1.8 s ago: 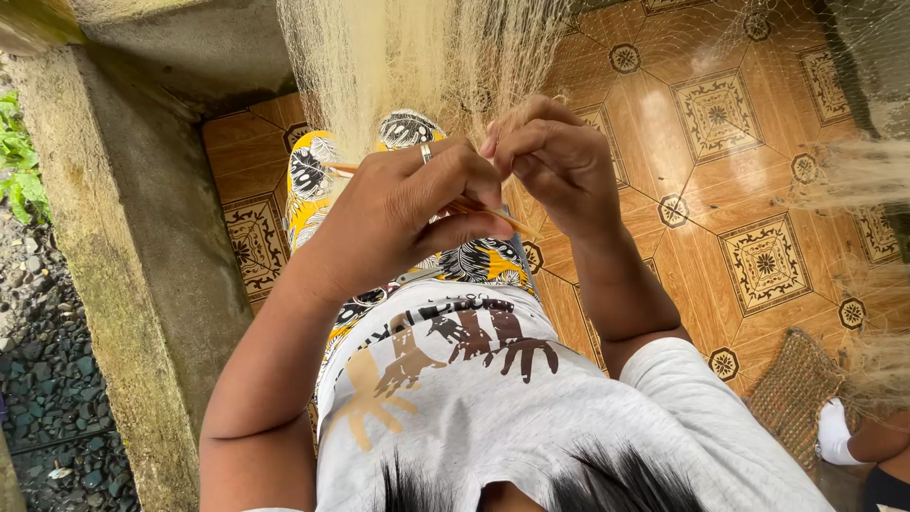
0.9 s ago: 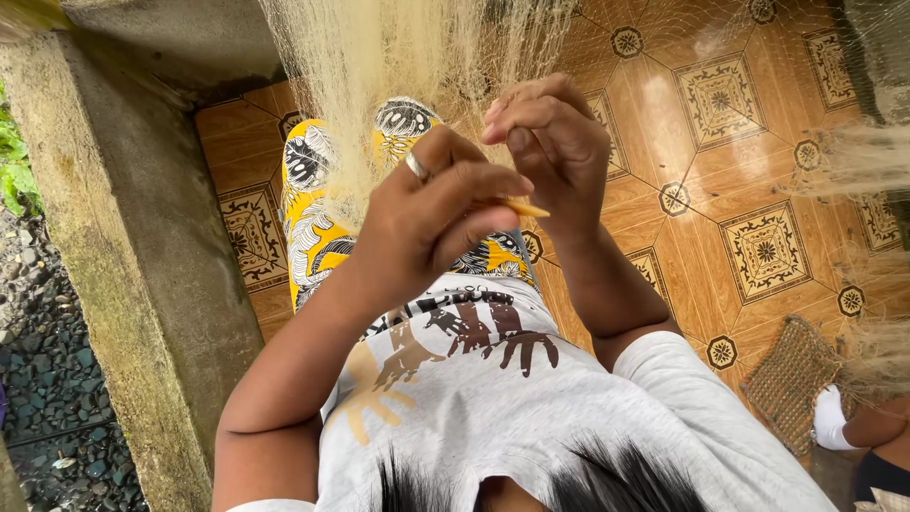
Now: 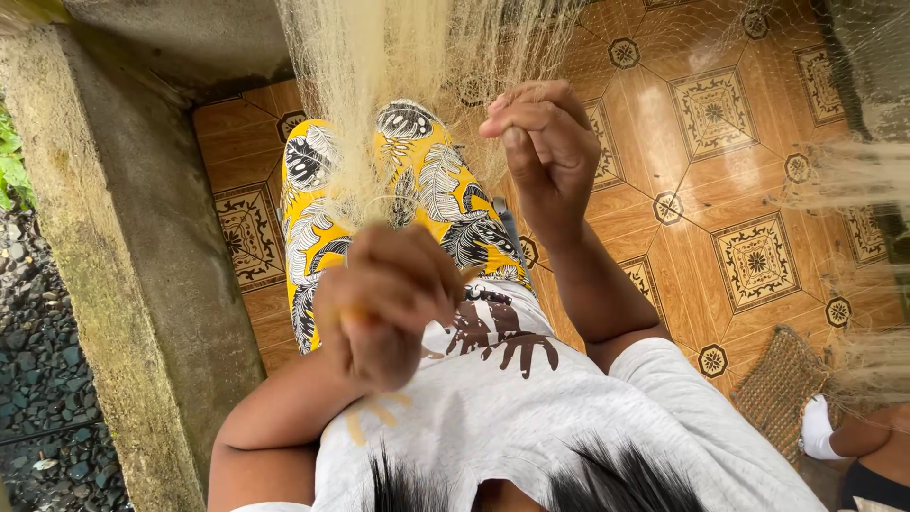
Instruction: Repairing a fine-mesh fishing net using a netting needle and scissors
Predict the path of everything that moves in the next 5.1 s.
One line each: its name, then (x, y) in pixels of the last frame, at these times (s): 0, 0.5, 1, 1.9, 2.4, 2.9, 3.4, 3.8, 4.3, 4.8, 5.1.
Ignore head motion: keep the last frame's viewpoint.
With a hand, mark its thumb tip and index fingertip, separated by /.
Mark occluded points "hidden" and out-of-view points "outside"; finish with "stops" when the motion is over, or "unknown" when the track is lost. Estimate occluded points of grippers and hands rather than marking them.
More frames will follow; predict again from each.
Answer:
orange netting needle: (364, 302) (416, 210) (404, 174) (401, 164) (398, 156) (412, 147) (425, 135) (424, 117) (436, 111) (440, 136) (430, 152)
cream fine-mesh fishing net: (422, 64) (416, 66) (415, 69) (412, 71) (406, 74) (406, 73) (407, 72) (405, 71) (410, 67) (416, 70) (414, 76)
left hand: (359, 306)/(420, 316) (469, 213)/(457, 162) (465, 169)/(461, 148) (454, 144)/(488, 127) (455, 142)/(492, 128) (462, 143)/(500, 129) (506, 136)/(511, 132) (504, 119)/(508, 119) (509, 113)/(524, 109) (518, 123)/(525, 111) (495, 138)/(522, 101)
right hand: (512, 125)/(488, 131) (507, 138)/(480, 136) (506, 140)/(478, 141) (516, 139)/(477, 136) (514, 151)/(482, 141) (516, 126)/(489, 136) (518, 109)/(506, 137) (529, 116)/(514, 142) (532, 111)/(514, 135) (562, 116)/(539, 137) (564, 120)/(531, 130)

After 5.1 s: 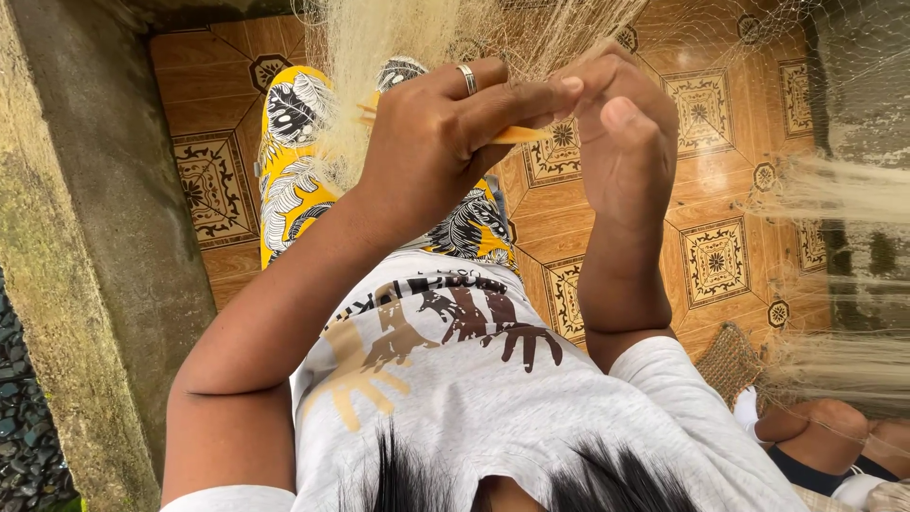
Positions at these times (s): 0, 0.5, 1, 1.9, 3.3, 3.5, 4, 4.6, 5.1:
orange netting needle: (455, 125) (452, 137) (446, 134) (444, 151) (404, 252) (399, 253) (399, 170) (424, 74) (463, 99)
cream fine-mesh fishing net: (448, 34) (449, 38) (451, 39) (450, 38) (463, 33) (463, 32) (472, 20) (479, 1) outside
left hand: (527, 118)/(569, 81) (528, 112)/(573, 87) (516, 114)/(560, 82) (535, 144)/(532, 73) (474, 217)/(483, 190) (465, 218)/(471, 196) (442, 134)/(443, 128) (482, 54)/(487, 78) (522, 74)/(522, 99)
right hand: (608, 109)/(567, 115) (576, 123)/(567, 117) (556, 107)/(548, 108) (554, 104)/(543, 107) (562, 115)/(553, 126) (566, 118)/(554, 127) (576, 124)/(564, 140) (566, 117)/(553, 130) (569, 115)/(552, 120)

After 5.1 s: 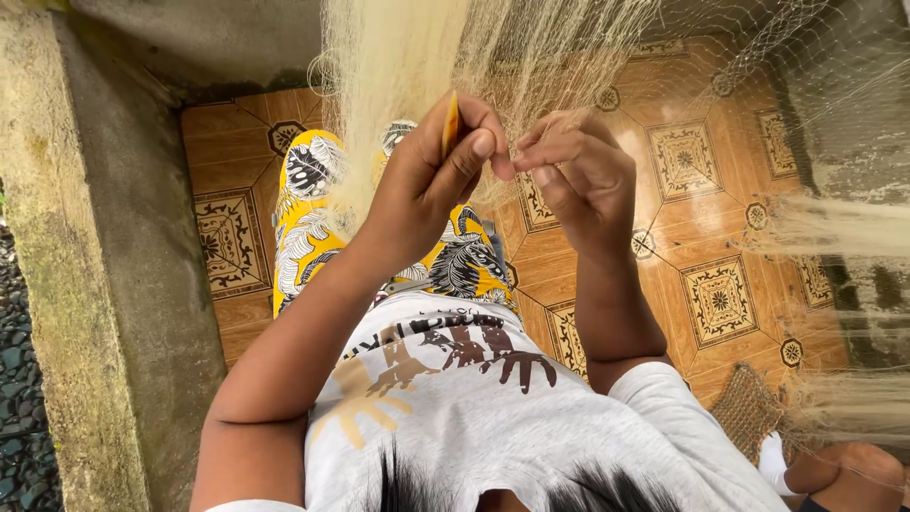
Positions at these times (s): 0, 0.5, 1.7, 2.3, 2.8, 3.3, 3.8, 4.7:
orange netting needle: (446, 154) (450, 170) (454, 190) (417, 177) (445, 197) stops
cream fine-mesh fishing net: (466, 64) (462, 75) (448, 84) (463, 79) (470, 73) stops
left hand: (491, 133)/(494, 152) (495, 157)/(500, 168) (497, 172)/(508, 185) (450, 178)/(478, 141) (528, 176)/(509, 177) (536, 178)/(526, 161) (530, 172)/(527, 160) (529, 183)/(527, 163)
right hand: (537, 164)/(524, 168) (531, 166)/(522, 173) (539, 165)/(523, 168) (548, 174)/(541, 174) (551, 185)/(550, 187) (551, 189)/(550, 191) stops

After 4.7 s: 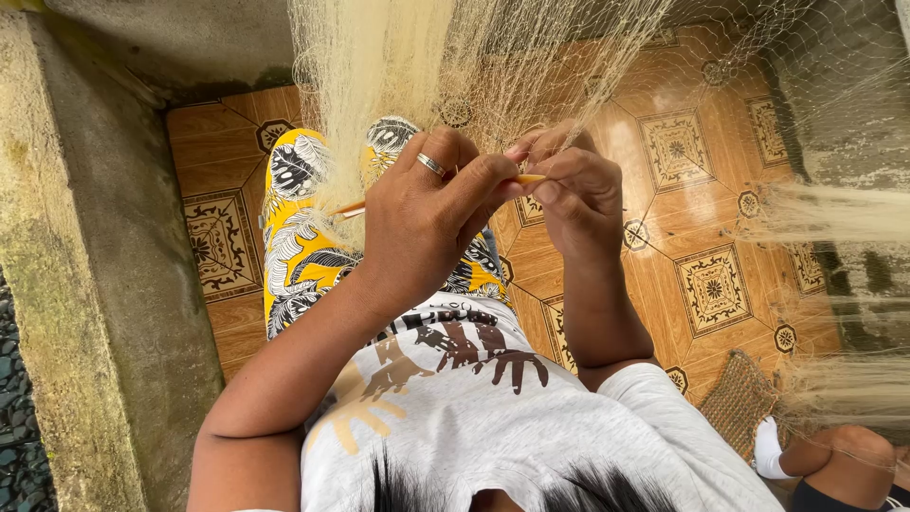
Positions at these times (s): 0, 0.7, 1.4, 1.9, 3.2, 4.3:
orange netting needle: (438, 193) (438, 190) (443, 189) (437, 189) (427, 200) (471, 229)
left hand: (517, 179)/(514, 158) (518, 175)/(510, 167) (523, 179)/(514, 169) (524, 184)/(514, 167) (511, 175)/(495, 175) (513, 216)/(519, 176)
right hand: (544, 188)/(542, 187) (545, 184)/(542, 184) (543, 187)/(538, 179) (541, 189)/(536, 184) (534, 183)/(532, 187) (539, 177)/(525, 171)

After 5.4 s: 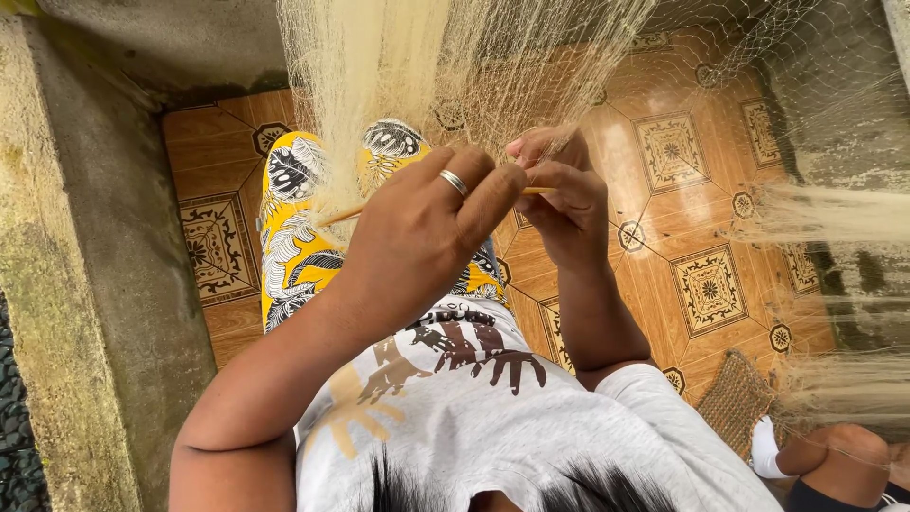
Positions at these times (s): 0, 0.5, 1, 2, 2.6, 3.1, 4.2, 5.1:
orange netting needle: (434, 203) (468, 200) (591, 307) (458, 247) (416, 211) (429, 211) (541, 354) (408, 267)
left hand: (498, 196)/(513, 183) (533, 198)/(544, 176) (636, 377)/(641, 371) (519, 251)/(522, 208) (481, 206)/(505, 176) (497, 209)/(512, 183) (588, 492)/(587, 464) (462, 251)/(472, 223)
right hand: (518, 196)/(515, 190) (508, 192)/(504, 197) (519, 189)/(507, 192) (556, 196)/(548, 208) (557, 190)/(552, 214) (552, 194)/(544, 213) (526, 169)/(508, 170) (515, 169)/(503, 165)

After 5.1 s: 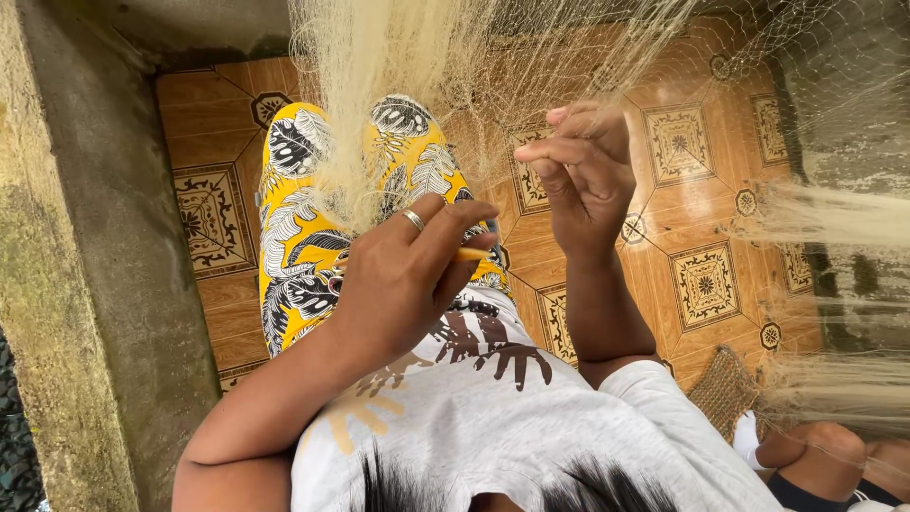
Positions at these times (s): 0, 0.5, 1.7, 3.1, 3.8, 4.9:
orange netting needle: (419, 256) (403, 268) (410, 248) (376, 167) (390, 208) (375, 171)
left hand: (477, 242)/(491, 213) (481, 256)/(498, 237) (477, 240)/(504, 231) (429, 146)/(438, 150) (447, 188)/(458, 189) (428, 145)/(441, 150)
right hand: (539, 157)/(524, 152) (540, 165)/(526, 159) (538, 170)/(533, 169) (546, 149)/(536, 146) (552, 148)/(610, 145) (552, 164)/(584, 161)

